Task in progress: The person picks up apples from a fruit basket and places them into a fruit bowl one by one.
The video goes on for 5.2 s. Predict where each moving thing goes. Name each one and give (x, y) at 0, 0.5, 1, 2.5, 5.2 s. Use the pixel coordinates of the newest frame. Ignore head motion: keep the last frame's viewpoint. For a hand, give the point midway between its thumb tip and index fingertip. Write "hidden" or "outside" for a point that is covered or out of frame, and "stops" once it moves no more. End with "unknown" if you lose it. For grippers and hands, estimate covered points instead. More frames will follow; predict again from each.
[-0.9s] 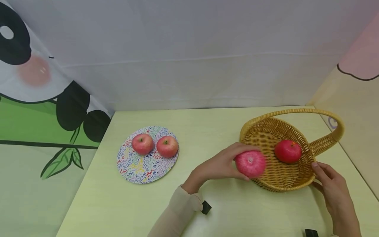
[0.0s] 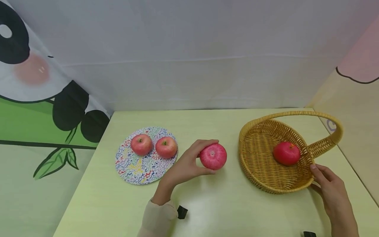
pinkish-red apple: (213, 157) (193, 157) (168, 158) (133, 164) (129, 163)
left hand: (212, 157) (192, 157) (167, 157) (129, 161) (124, 153)

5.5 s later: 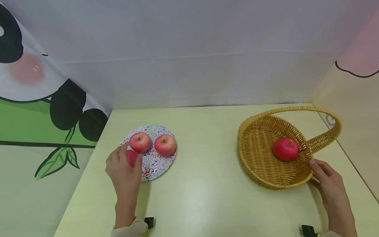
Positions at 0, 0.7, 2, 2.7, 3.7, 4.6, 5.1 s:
left hand: (130, 150) (165, 147) (237, 156) (254, 155) (274, 153) (284, 155) (286, 152)

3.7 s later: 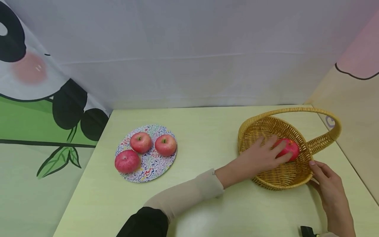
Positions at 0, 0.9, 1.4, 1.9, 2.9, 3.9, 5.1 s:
bright red apple: (286, 150) (286, 150) (287, 150) (288, 149) (289, 149) (274, 164) (189, 152)
left hand: (273, 154) (284, 155) (285, 153) (286, 153) (285, 151) (269, 165) (184, 152)

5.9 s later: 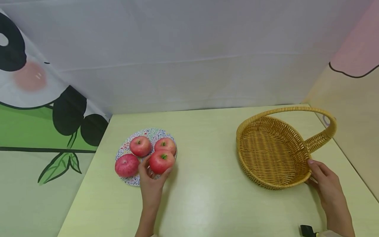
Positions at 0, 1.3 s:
bright red apple: (162, 162) (153, 165)
left hand: (155, 160) (146, 164)

